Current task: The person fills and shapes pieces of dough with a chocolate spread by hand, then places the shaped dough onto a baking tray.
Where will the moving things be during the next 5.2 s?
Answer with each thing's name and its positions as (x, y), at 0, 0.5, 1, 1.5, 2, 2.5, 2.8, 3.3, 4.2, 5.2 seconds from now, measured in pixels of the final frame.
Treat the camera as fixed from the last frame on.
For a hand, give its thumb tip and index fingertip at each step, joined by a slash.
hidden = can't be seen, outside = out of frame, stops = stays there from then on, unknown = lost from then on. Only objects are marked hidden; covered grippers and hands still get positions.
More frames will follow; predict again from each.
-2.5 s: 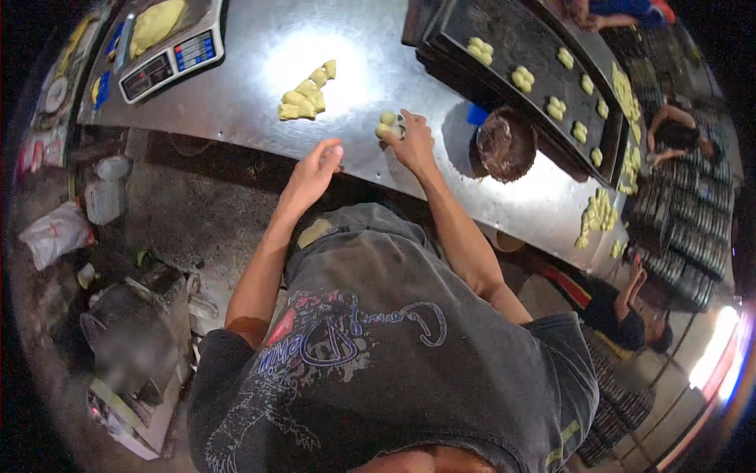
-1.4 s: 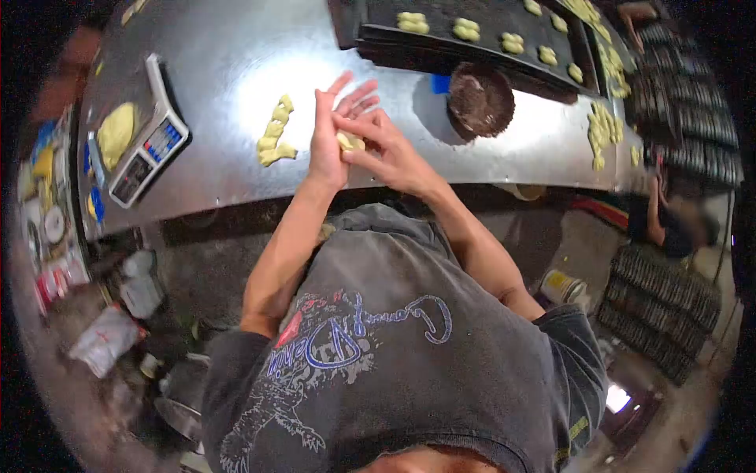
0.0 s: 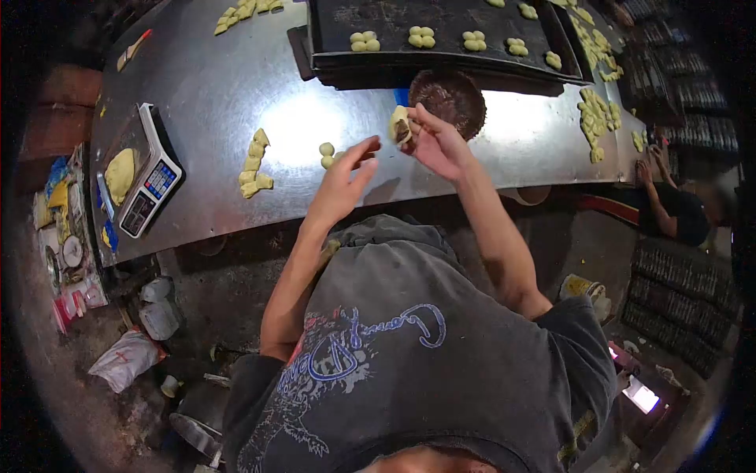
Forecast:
cluster of yellow dough balls: (330, 155) (330, 155) (330, 155) (330, 155) (330, 155) (330, 155) (336, 153) (339, 159) (337, 157) (334, 24)
yellow dough piece: (402, 127) (361, 147) (362, 149) (356, 166) (355, 189) (327, 151) (335, 150) (332, 157) (333, 151) hidden
left hand: (374, 158)/(377, 143) (362, 143)/(368, 136) (340, 125)/(370, 137) (358, 160)/(358, 140) (335, 166)/(370, 187) (295, 161)/(308, 160) (322, 161)/(316, 133) (327, 170)/(326, 141) (325, 163)/(323, 148) (235, 155)/(239, 154)
right hand: (421, 109)/(402, 112) (375, 149)/(368, 148) (359, 169)/(359, 157) (357, 152)/(361, 153) (352, 172)/(355, 174) (332, 141)/(331, 142) (343, 157)/(344, 142) (331, 163)/(328, 149) (343, 157)/(342, 142) (315, 19)/(324, 2)

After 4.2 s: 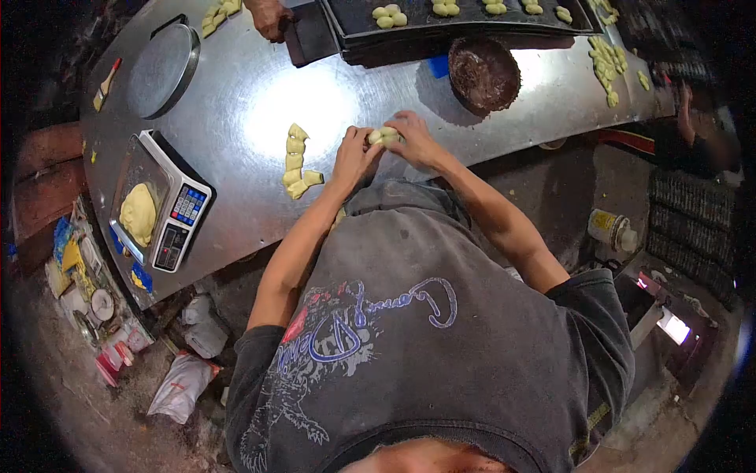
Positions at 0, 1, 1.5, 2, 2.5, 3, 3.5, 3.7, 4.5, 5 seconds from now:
cluster of yellow dough balls: (383, 137) outside outside stops
yellow dough piece: (297, 132) (297, 132) (297, 132) (293, 144) (366, 129) (451, 142) (472, 87) (466, 87) (471, 99) (480, 90)
left hand: (378, 147)/(373, 131) (278, 158)/(278, 155) (274, 156)/(275, 152) (290, 148)/(281, 153) (316, 110)/(296, 95) (494, 154)/(477, 104) (464, 165)/(450, 144) (444, 170)/(432, 154) (443, 154)/(437, 137) (462, 143)/(457, 129)
right hand: (396, 137)/(391, 122) outside outside (298, 138)/(278, 129) (369, 130)/(363, 128) (456, 142)/(442, 124) (482, 95)/(479, 89) (475, 88)/(474, 86) (479, 98)/(478, 94) (490, 85)/(487, 87)

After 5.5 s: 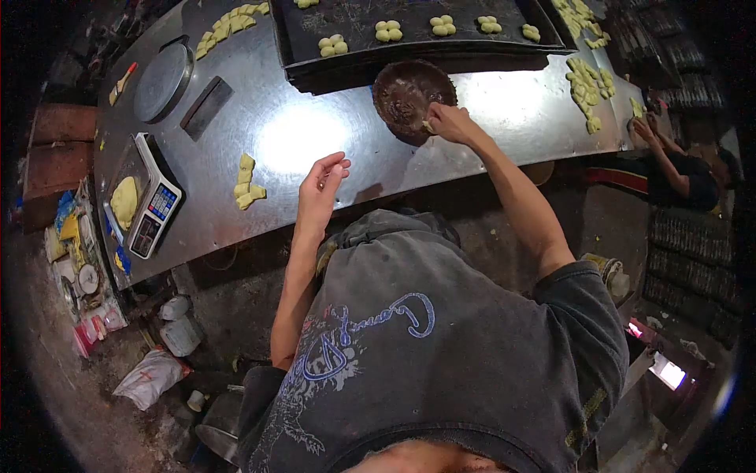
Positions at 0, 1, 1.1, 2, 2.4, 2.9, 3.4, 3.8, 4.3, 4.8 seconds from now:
yellow dough piece: (429, 125) (453, 115) (434, 110) (325, 152) (335, 161) (337, 152) (331, 161) (320, 155) (321, 144) (321, 144)
yellow dough piece: (257, 192) (257, 192) (257, 192) (257, 192) (257, 192) (257, 192) (257, 192) (257, 192) (257, 192) (283, 197)
left hand: (339, 165)/(343, 156) (347, 159)/(355, 148) (364, 157)/(370, 142) (311, 163)/(311, 161) (310, 144)/(339, 154) (337, 156)/(315, 129) (269, 167)/(318, 151) (248, 180)/(301, 152) (247, 218)/(252, 211) (215, 214)/(226, 204)
right hand: (430, 116)/(433, 117) (461, 102)/(450, 104) (445, 97)/(427, 96) (313, 148)/(307, 145) (323, 172)/(322, 158) (334, 145)/(339, 144) (305, 162)/(312, 145) (276, 160)/(283, 155) (297, 178)/(288, 156) (276, 199)/(270, 192)

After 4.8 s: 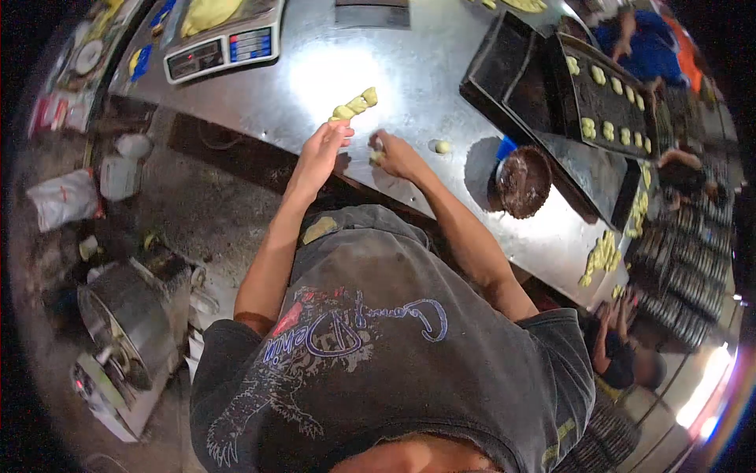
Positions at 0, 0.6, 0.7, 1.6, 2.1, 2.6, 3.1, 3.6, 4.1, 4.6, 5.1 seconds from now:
yellow dough piece: (377, 156) (516, 188) (516, 191) (514, 207) (514, 186) (500, 189) (517, 187) (503, 204) (506, 204) (491, 187) (458, 169)
left hand: (343, 127)/(350, 124) (547, 188)/(551, 163) (548, 233)/(555, 207) (505, 204)/(502, 200) (516, 184)/(514, 188) (499, 180)/(501, 177) (520, 203)/(527, 184) (522, 201)/(521, 172) (522, 207)/(526, 194) (509, 173)/(505, 192) (447, 152)/(435, 148)
right hand: (378, 156)/(374, 144) (514, 194)/(515, 183) (521, 214)/(512, 203) (521, 209)/(518, 209) (537, 194)/(527, 185) (530, 189)/(517, 183) (533, 206)/(530, 195) (519, 215)/(518, 200) (526, 197)/(522, 190) (507, 188)/(514, 182) (463, 177)/(465, 161)

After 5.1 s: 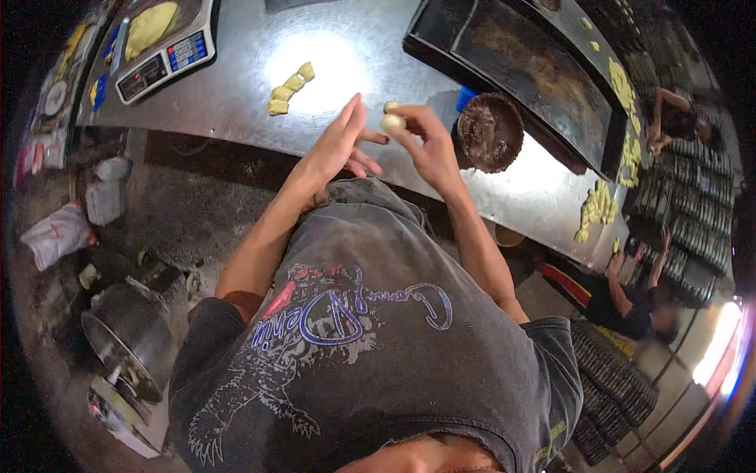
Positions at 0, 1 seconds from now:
left hand: (361, 103)/(362, 106) (216, 149)/(217, 141)
right hand: (393, 128)/(395, 111) (302, 73)/(288, 59)

